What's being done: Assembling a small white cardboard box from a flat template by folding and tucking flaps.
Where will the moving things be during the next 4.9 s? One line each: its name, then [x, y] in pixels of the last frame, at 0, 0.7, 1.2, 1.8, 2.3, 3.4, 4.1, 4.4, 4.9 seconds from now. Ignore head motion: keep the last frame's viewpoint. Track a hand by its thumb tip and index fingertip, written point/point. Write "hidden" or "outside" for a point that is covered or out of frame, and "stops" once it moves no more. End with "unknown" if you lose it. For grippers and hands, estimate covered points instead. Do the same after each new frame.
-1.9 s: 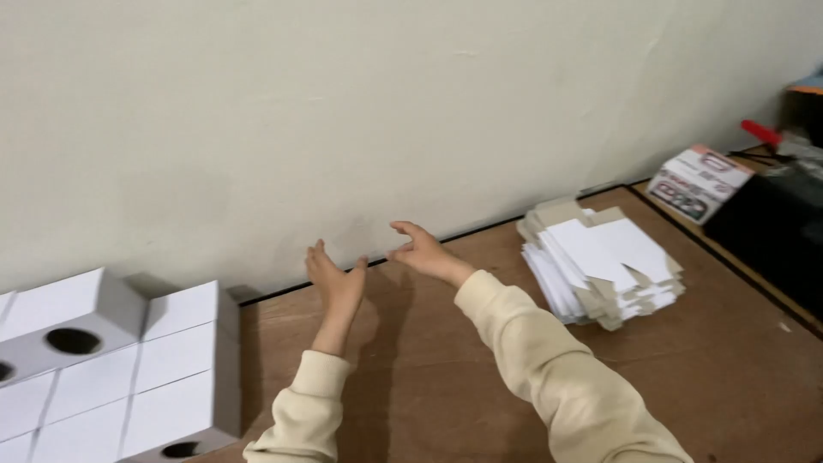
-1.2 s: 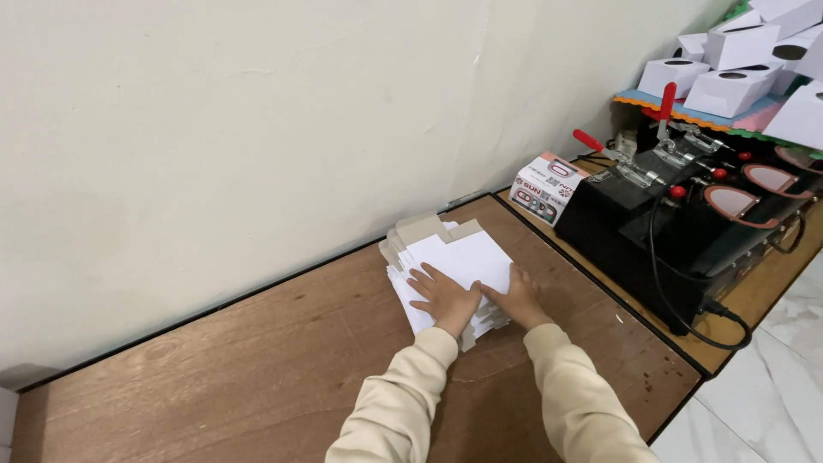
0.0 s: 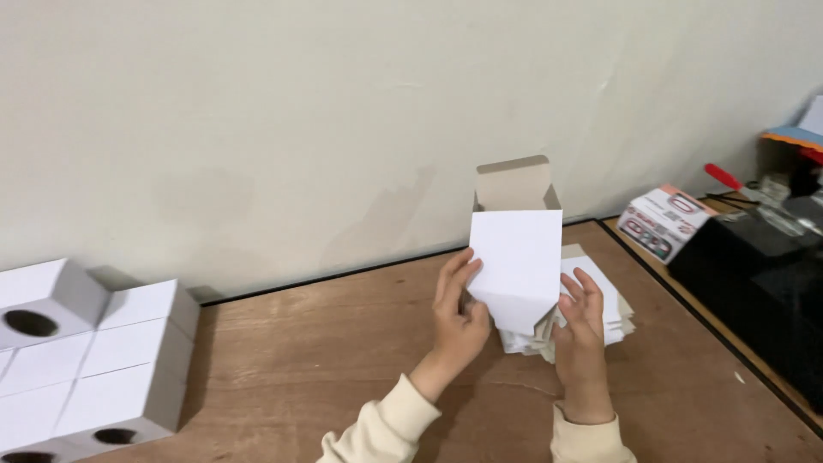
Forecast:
white cardboard box template: [516, 257] [509, 366] [556, 413] [607, 440] [595, 401] [568, 375] [558, 408] [553, 405] [563, 417]
left hand: [473, 299]/[479, 266] [433, 365]/[435, 340] [455, 394]/[445, 419] [483, 431]/outside [476, 417]/[476, 455] [497, 420]/[442, 353] outside/[506, 420] [454, 461]/[461, 424] [454, 412]/[445, 457]
right hand: [564, 296]/[575, 269] [528, 415]/[563, 368] [642, 417]/outside [706, 430]/outside [671, 383]/[683, 440] [645, 390]/[653, 440] [617, 401]/[619, 352] [644, 384]/[651, 438] [645, 386]/[663, 438]

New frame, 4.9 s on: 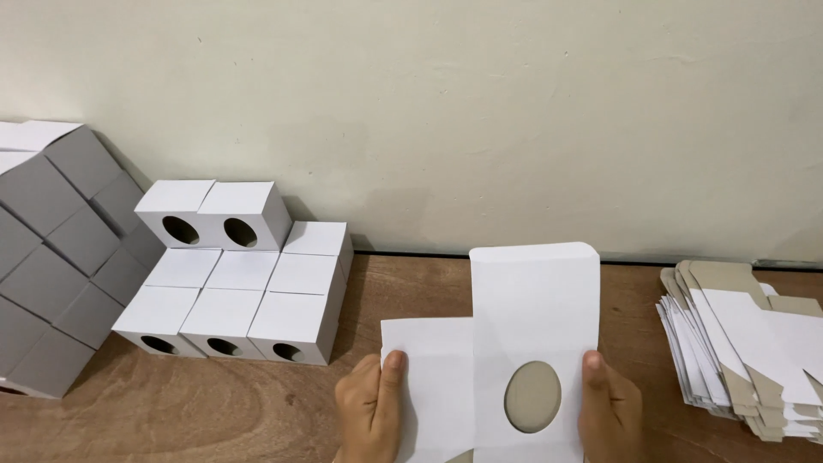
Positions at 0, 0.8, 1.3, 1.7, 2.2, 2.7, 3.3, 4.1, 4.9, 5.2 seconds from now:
white cardboard box template: [496, 370] [492, 358] [500, 348] [500, 339] [462, 320] [528, 320] [465, 354] [492, 400] [496, 416] [500, 428]
left hand: [394, 360]/[383, 404] [390, 375]/[405, 391] [415, 367]/[395, 372] [497, 442]/[421, 306] [431, 353]/[427, 309] outside/[510, 371] [435, 422]/[432, 346] [467, 393]/[471, 373] [462, 400]/[451, 371] [472, 434]/[474, 416]
right hand: [594, 355]/[606, 408] [588, 364]/[597, 414] [570, 370]/[557, 342] [534, 375]/[537, 342] [476, 441]/[535, 343] [566, 373]/[569, 358] [555, 368]/[563, 345] [535, 397]/[532, 393] [512, 415]/[515, 404] [522, 422]/[512, 398]

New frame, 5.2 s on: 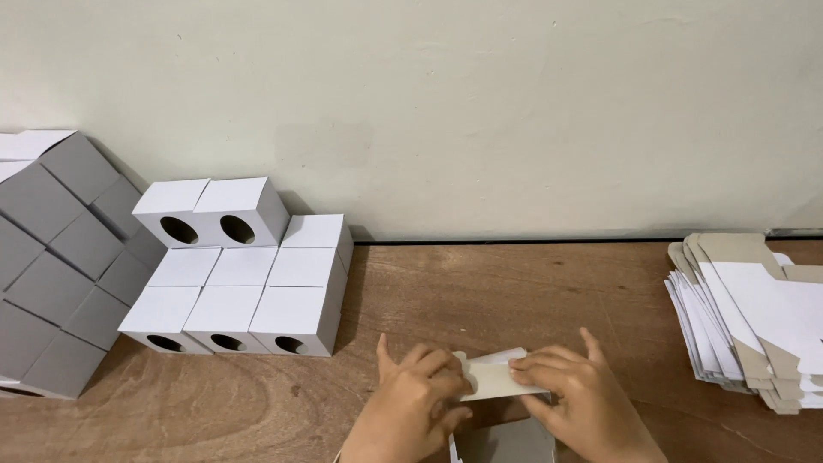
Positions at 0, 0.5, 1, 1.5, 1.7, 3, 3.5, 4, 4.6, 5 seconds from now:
white cardboard box template: [496, 409] [489, 415] [478, 421] [471, 430] [475, 435] [473, 416] [464, 390] [476, 345] [495, 301] [413, 310]
left hand: [468, 416]/[469, 397] [456, 405]/[460, 408] [452, 410]/[454, 415] [443, 413]/[447, 422] [452, 419]/[452, 426] [444, 404]/[444, 407] [432, 382]/[445, 391] [432, 350]/[442, 364] [426, 343]/[433, 316] [371, 324]/[397, 304]
right hand: [520, 402]/[508, 378] [499, 402]/[498, 385] [475, 407]/[488, 405] [471, 410]/[476, 411] [474, 415]/[478, 420] [487, 393]/[492, 397] [492, 378]/[497, 387] [507, 365]/[521, 389] [490, 363]/[487, 382] [417, 402]/[418, 409]

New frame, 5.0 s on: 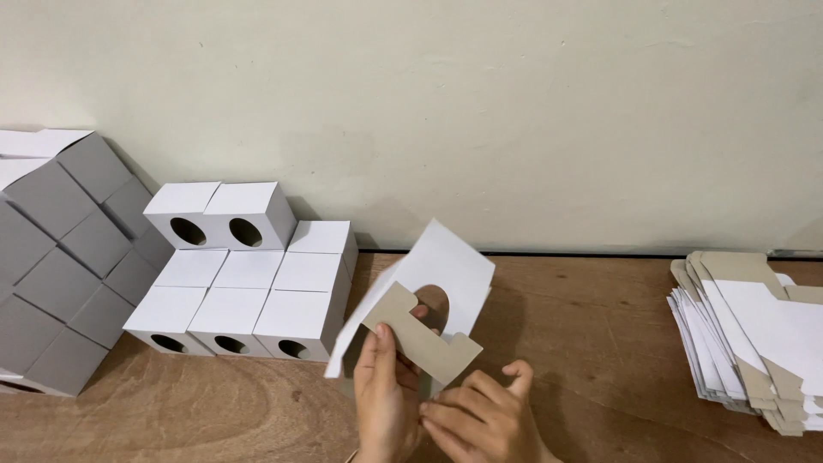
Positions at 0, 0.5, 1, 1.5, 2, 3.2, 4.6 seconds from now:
white cardboard box template: [422, 315] [451, 357] [454, 372] [470, 391] [465, 386] [461, 382] [457, 375]
left hand: [380, 327]/[405, 309] [468, 384]/[474, 376] [456, 379]/[454, 395] [463, 375]/[447, 396] [463, 383]/[443, 403] [465, 377]/[433, 398] [457, 397]/[416, 415]
right hand: [424, 407]/[426, 413] [492, 377]/[485, 359] [483, 395]/[481, 375] [493, 393]/[486, 379] [489, 398]/[482, 381] [497, 387]/[492, 379] [516, 381]/[513, 368]

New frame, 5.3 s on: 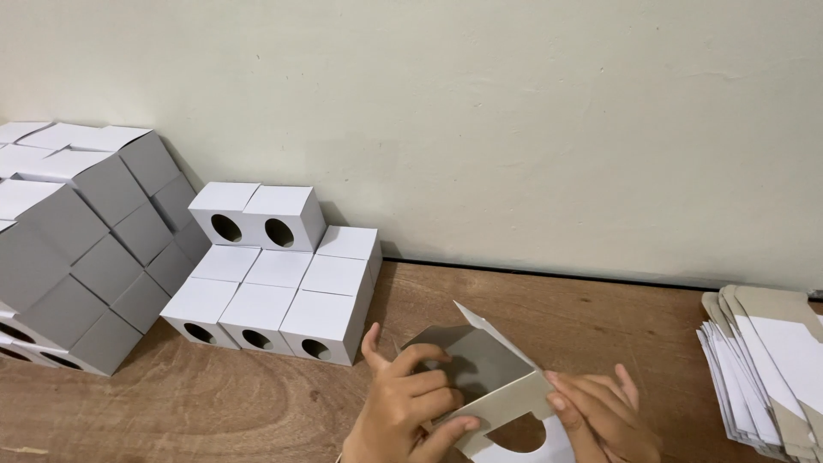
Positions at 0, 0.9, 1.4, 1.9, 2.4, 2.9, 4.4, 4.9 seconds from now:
white cardboard box template: [489, 386] [489, 378] [493, 378] [497, 375] [494, 380] [475, 394] [497, 358] [519, 335]
left hand: [480, 419]/[449, 416] [459, 421]/[437, 431] [456, 427]/[455, 434] [456, 405]/[450, 412] [466, 399]/[457, 409] [476, 393]/[464, 397] [477, 409]/[464, 409] [479, 375]/[452, 332]
right hand: [556, 393]/[553, 380] [575, 397]/[569, 380] [588, 386]/[562, 382] [577, 392]/[567, 377] [554, 391]/[556, 381] [506, 411]/[503, 396] [572, 406]/[568, 372] [558, 379]/[575, 396]

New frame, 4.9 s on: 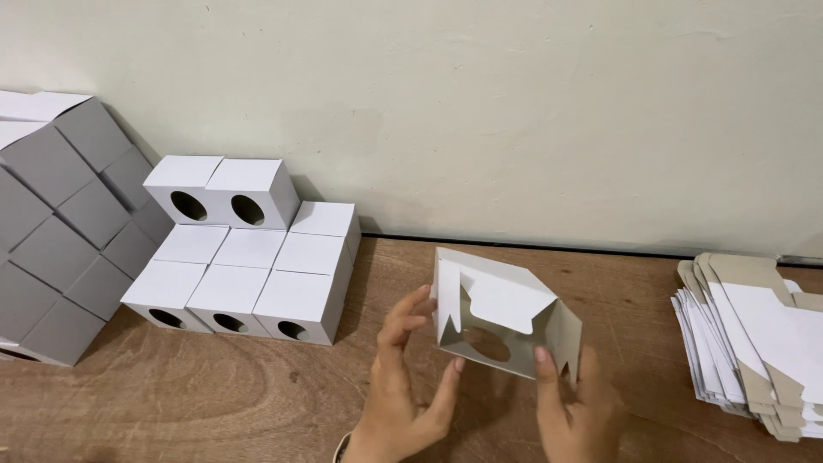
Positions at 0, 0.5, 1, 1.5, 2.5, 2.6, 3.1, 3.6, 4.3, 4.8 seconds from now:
white cardboard box template: [499, 315] [444, 349] [485, 399] [490, 407] [498, 448] [494, 454] [498, 439] [494, 442] [475, 439] [484, 395]
left hand: [457, 360]/[427, 318] [403, 329]/[411, 314] [455, 357]/[454, 340] [475, 371]/[472, 356] [488, 423]/[499, 404] [482, 410]/[492, 410] [480, 400]/[475, 409] [467, 408]/[462, 419] [468, 412]/[454, 436] [496, 380]/[479, 399]
right hand: [538, 357]/[555, 372] [555, 379]/[539, 360] [538, 374]/[546, 341] [516, 408]/[508, 351] [507, 430]/[504, 420] [498, 433]/[501, 432] [501, 434]/[514, 420] [502, 417]/[512, 423] [497, 416]/[515, 445] [508, 388]/[520, 417]

